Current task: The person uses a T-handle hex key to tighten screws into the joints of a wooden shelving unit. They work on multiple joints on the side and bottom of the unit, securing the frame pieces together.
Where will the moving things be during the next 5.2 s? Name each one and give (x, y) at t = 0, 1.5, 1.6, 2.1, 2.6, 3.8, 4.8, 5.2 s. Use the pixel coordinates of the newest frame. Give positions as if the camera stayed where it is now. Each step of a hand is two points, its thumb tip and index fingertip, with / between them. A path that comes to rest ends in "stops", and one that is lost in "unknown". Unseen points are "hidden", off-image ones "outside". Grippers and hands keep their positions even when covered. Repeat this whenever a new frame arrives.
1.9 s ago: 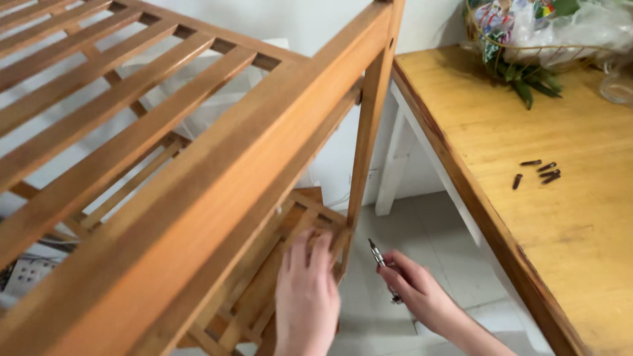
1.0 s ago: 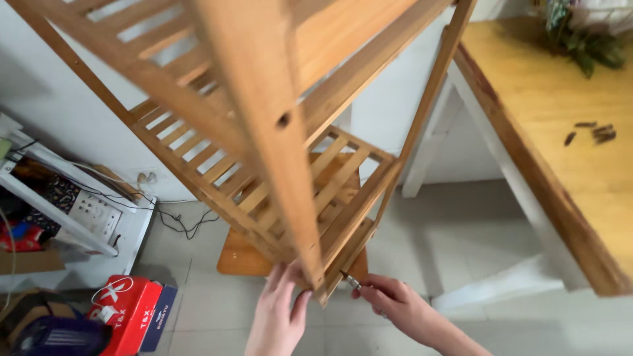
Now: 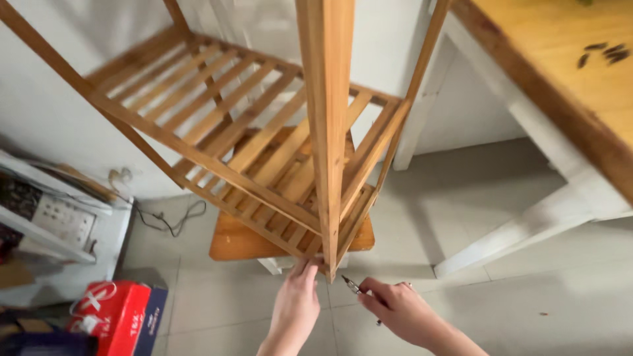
metal T-handle hex key: (364, 295) (353, 256) (351, 258) (351, 252) (348, 253) (354, 268) (358, 262) (357, 259)
left hand: (311, 285)/(320, 262) (319, 244)/(331, 222) (322, 243)/(333, 222) (331, 246)/(325, 220) (330, 245)/(299, 235) (324, 246)/(333, 252) (337, 242)/(320, 235) (341, 245)/(319, 231)
right hand: (361, 295)/(365, 297) (352, 259)/(355, 257) (349, 260)/(354, 258) (350, 258)/(353, 249) (345, 261)/(350, 251) (375, 230)/(361, 258) (362, 246)/(357, 264) (368, 247)/(363, 260)

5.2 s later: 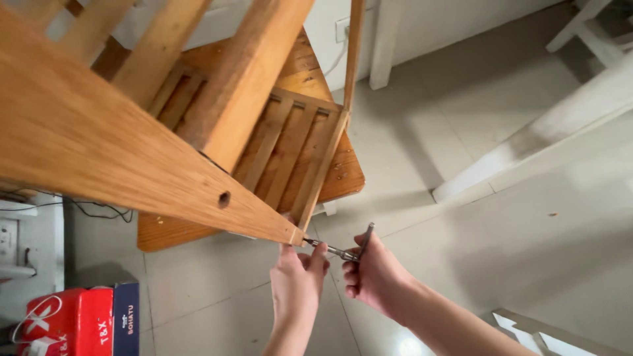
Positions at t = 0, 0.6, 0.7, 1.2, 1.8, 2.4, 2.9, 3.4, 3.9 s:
left hand: (323, 245)/(294, 229) (305, 265)/(293, 237) (298, 262)/(296, 223) (300, 246)/(299, 230) (301, 245)/(296, 229) (301, 247)/(292, 238) (319, 253)/(294, 224) (306, 257)/(303, 227) (304, 253)/(299, 224)
right hand: (358, 235)/(355, 253) (352, 245)/(359, 254) (353, 249)/(359, 260) (354, 260)/(359, 254) (358, 232)/(352, 243) (347, 247)/(359, 252) (345, 252)/(356, 238) (361, 238)/(347, 247) (359, 246)/(351, 246)

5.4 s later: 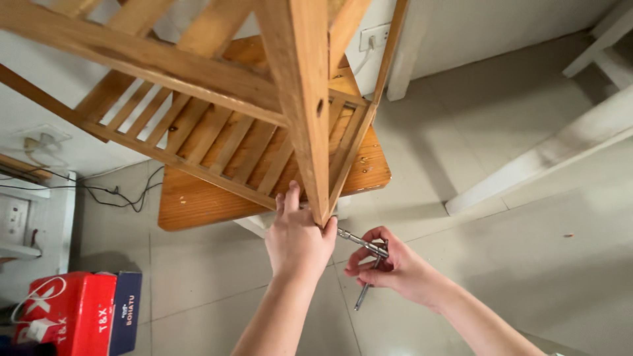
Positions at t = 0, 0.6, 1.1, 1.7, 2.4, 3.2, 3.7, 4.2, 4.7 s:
metal T-handle hex key: (374, 248) (366, 248) (365, 245) (363, 245) (352, 239) (353, 240) (362, 245) (359, 244) (362, 249)
left hand: (331, 219)/(317, 203) (328, 222)/(316, 202) (325, 223)/(316, 202) (313, 254)/(308, 209) (351, 232)/(353, 240) (341, 234)/(347, 231) (344, 233)/(346, 227) (341, 234)/(345, 224) (338, 232)/(347, 228)
right hand: (364, 275)/(361, 245) (360, 261)/(362, 243) (367, 254)/(366, 240) (382, 251)/(367, 236) (379, 258)/(367, 241) (375, 251)/(364, 238) (365, 256)/(370, 255) (354, 272)/(371, 242) (392, 205)/(381, 200)

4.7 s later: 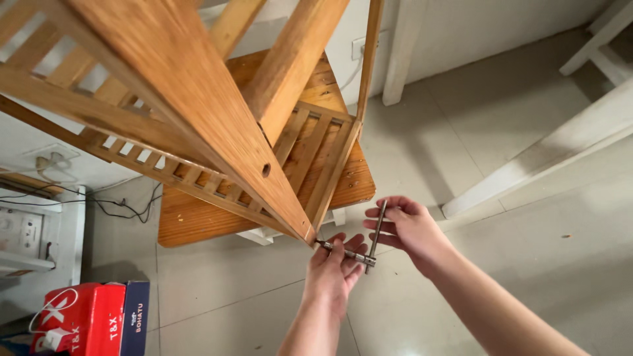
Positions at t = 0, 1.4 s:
right hand: (388, 213)/(377, 209) (366, 256)/(354, 246)

